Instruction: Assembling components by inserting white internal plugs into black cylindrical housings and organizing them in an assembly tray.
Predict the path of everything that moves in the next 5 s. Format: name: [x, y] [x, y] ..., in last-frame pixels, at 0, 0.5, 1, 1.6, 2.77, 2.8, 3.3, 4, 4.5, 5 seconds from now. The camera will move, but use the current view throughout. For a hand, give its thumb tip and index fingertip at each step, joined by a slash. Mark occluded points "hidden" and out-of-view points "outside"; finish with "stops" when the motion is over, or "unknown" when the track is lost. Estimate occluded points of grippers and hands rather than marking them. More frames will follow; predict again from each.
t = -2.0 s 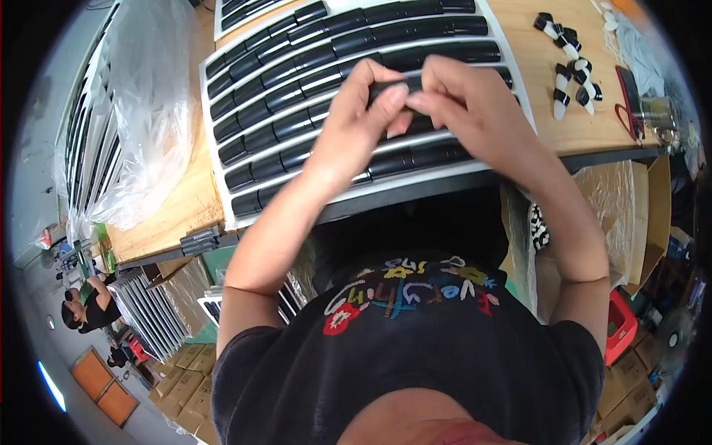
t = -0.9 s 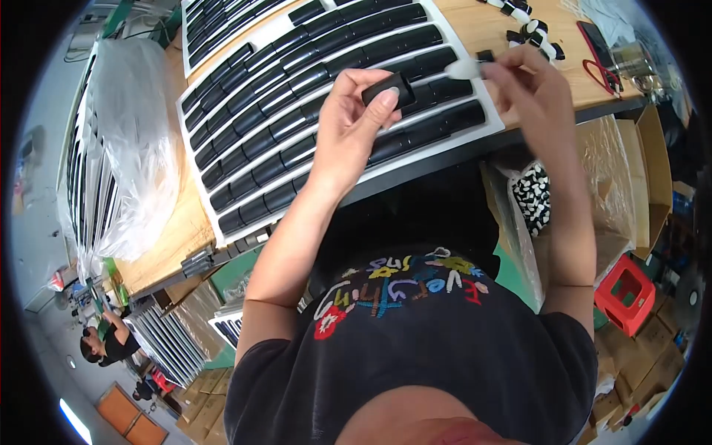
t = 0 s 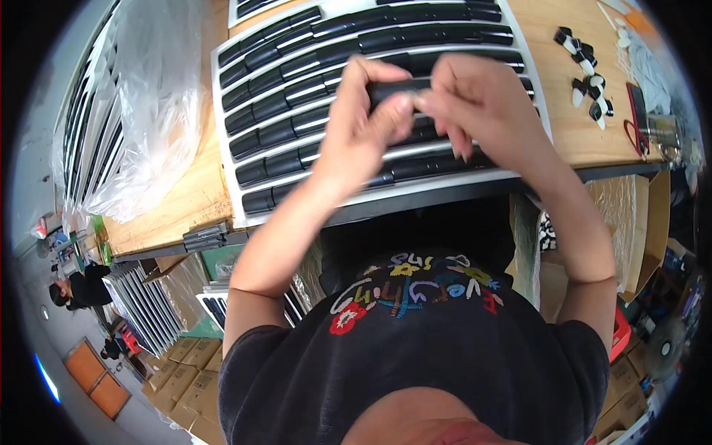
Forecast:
black cylindrical housing: [307, 16] [314, 10] [310, 6] [458, 121] outside outside [575, 33] [537, 17] [516, 6] outside
white plug with black base: hidden [582, 92] [575, 94] [507, 135] outside outside [536, 4] [558, 21] [534, 9] outside
black cylindrical housing: [280, 27] [280, 27] [280, 27] [280, 27] [283, 26] [282, 24] [317, 38] [366, 88] [374, 77] [406, 84]
left hand: [412, 98]/[405, 77] [306, 14]/[319, 3] [326, 1]/outside [475, 131]/[466, 103] [277, 28]/[287, 18] [277, 28]/[286, 18] [323, 33]/[309, 15] [361, 72]/[351, 60] [366, 71]/[356, 59] [401, 84]/[407, 67]
right hand: [421, 96]/[445, 112] outside [578, 90]/[584, 87] [516, 136]/[527, 150] outside/[526, 4] outside/[525, 4] [577, 32]/[575, 28] [549, 18]/[554, 30] outside [561, 39]/[562, 34]

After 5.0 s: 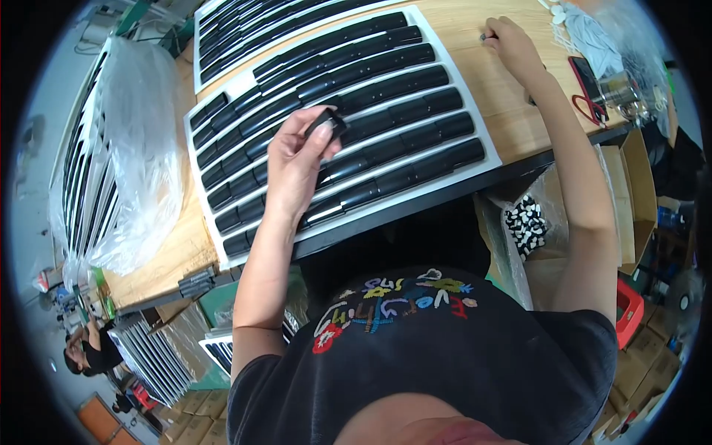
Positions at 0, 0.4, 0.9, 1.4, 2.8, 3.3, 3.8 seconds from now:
black cylindrical housing: [326, 126] [355, 128] [347, 149] [339, 160] hidden hidden hidden
white plug with black base: [487, 38] [397, 111] [382, 133] [372, 149] hidden hidden hidden
black cylindrical housing: [217, 103] [217, 103] [217, 103] [217, 103] [348, 128] [491, 125] [509, 84]
white plug with black base: hidden hidden hidden hidden [521, 67] [508, 91] [499, 92]
left hand: [327, 126]/[331, 109] [367, 128]/[365, 113] [371, 149]/[364, 132] [364, 160]/[355, 146] [342, 126]/[345, 109] [486, 138]/[475, 106] [458, 111]/[444, 86]
right hand: [486, 36]/[485, 31] [422, 99]/[418, 103] [389, 147]/[410, 143] [375, 163]/[406, 159] [516, 62]/[530, 62] [492, 136]/[488, 107] [509, 80]/[509, 66]

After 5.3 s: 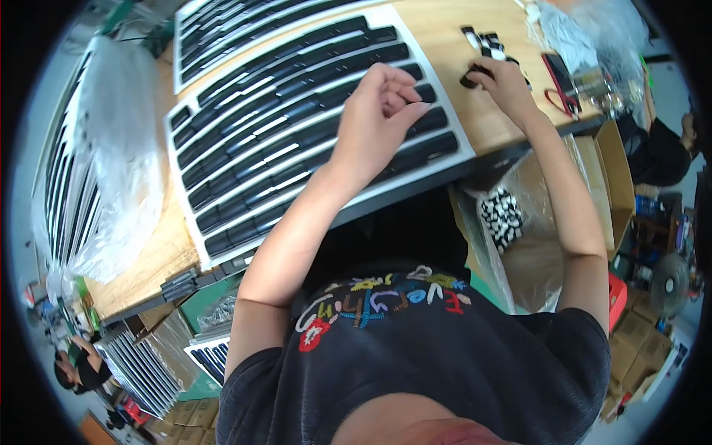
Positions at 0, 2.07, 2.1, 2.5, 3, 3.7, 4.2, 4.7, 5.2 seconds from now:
black cylindrical housing: [180, 117] [422, 119] [422, 121] [413, 156] [379, 34] outside [407, 2] [373, 16] [352, 19]
white plug with black base: hidden [456, 115] [454, 117] [446, 152] [406, 33] outside [424, 1] [389, 12] [367, 17]
left hand: [421, 108]/[413, 86] [424, 118]/[420, 105] [427, 120]/[422, 108] [426, 157]/[419, 141] [364, 71]/[353, 40] [390, 22]/[391, 11] [379, 21]/[383, 13] [205, 111]/[203, 96] [246, 87]/[243, 56]
right hand: [473, 69]/[470, 59] [470, 113]/[462, 111] [467, 117]/[461, 115] [444, 159]/[459, 165] [414, 28]/[426, 39] outside/[434, 0] outside/[430, 6] [382, 5]/[398, 15] [401, 66]/[403, 77]

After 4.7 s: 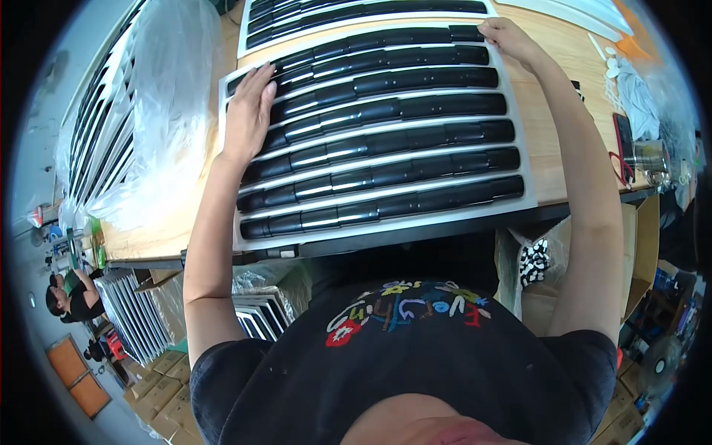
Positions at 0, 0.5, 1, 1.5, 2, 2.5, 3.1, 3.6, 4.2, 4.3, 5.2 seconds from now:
white grooved tray of black housings: [367, 120] [367, 120] [367, 120] [367, 120] [373, 112] [367, 111] [340, 160] [268, 302] [256, 363] [259, 359] [267, 346]
left hand: [273, 84]/[273, 68] [325, 72]/[328, 38] [341, 44]/[338, 25] [329, 48]/[316, 30] [332, 42]/[317, 24] [328, 36]/[308, 25] [306, 61]/[270, 46] unknown
right hand: [475, 24]/[488, 40] [493, 100]/[490, 110] [427, 244]/[413, 220] [424, 250]/[413, 222] [410, 241]/[394, 228] [398, 201]/[382, 209] [428, 235]/[416, 205] [357, 329]/[341, 315] [275, 389]/[280, 384] [277, 385]/[284, 379] [285, 368]/[292, 367]

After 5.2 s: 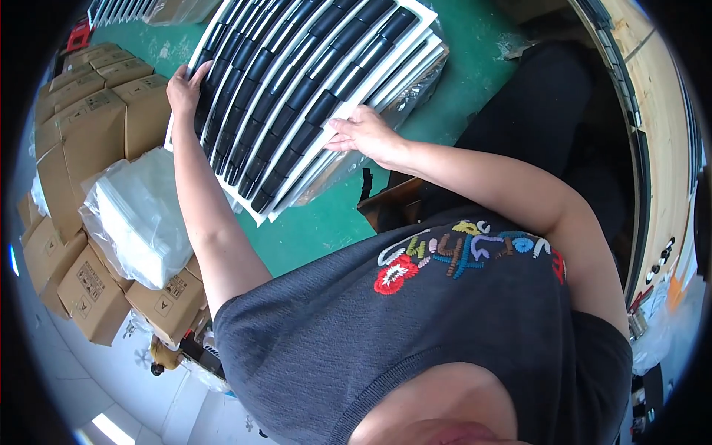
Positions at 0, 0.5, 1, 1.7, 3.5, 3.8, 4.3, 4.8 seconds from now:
white grooved tray of black housings: [287, 83] [287, 73] [287, 85] [292, 86] [305, 70] [402, 13] stops
left hand: [209, 62]/[189, 77] [207, 61]/[187, 78] [176, 135]/[171, 139] [211, 165]/[218, 170] [184, 153]/[181, 161] outside unknown
right hand: [329, 119]/[327, 126] [334, 125]/[331, 130] [436, 34]/[428, 36] [415, 11]/[414, 9] [409, 44]/[409, 33] [557, 32]/[543, 23] unknown

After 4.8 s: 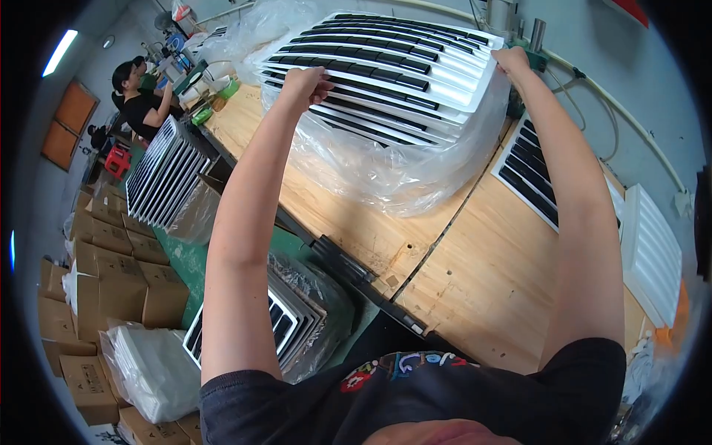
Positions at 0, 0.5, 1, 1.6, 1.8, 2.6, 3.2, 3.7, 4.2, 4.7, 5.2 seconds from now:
white grooved tray of black housings: [384, 53] [387, 47] [424, 66] [527, 341] [518, 340] [527, 321] stops
black cylindrical housing: hidden hidden hidden [595, 328] [595, 328] [559, 332] [559, 350] [555, 363] [545, 368] [563, 367] [556, 368]
white plug with black base: hidden hidden hidden hidden hidden [586, 369] [578, 357] [562, 373] [547, 371] [565, 373] [559, 375]
left hand: [324, 69]/[328, 77] [309, 52]/[308, 57] [310, 36]/[312, 40] [470, 384]/[463, 388] [464, 377]/[458, 381] [551, 316]/[563, 321] [557, 358]/[564, 343] [552, 370]/[557, 358] [539, 367]/[543, 362] [560, 370]/[565, 363] [555, 370]/[559, 362]
right hand: [488, 49]/[497, 59] [478, 36]/[480, 36] [564, 45]/[572, 48] [632, 317]/[637, 313] [599, 324]/[604, 325] [582, 369]/[591, 362] [574, 370]/[577, 367] [563, 380]/[563, 383] [543, 375]/[544, 384] [566, 376]/[560, 384] [561, 377]/[554, 385]

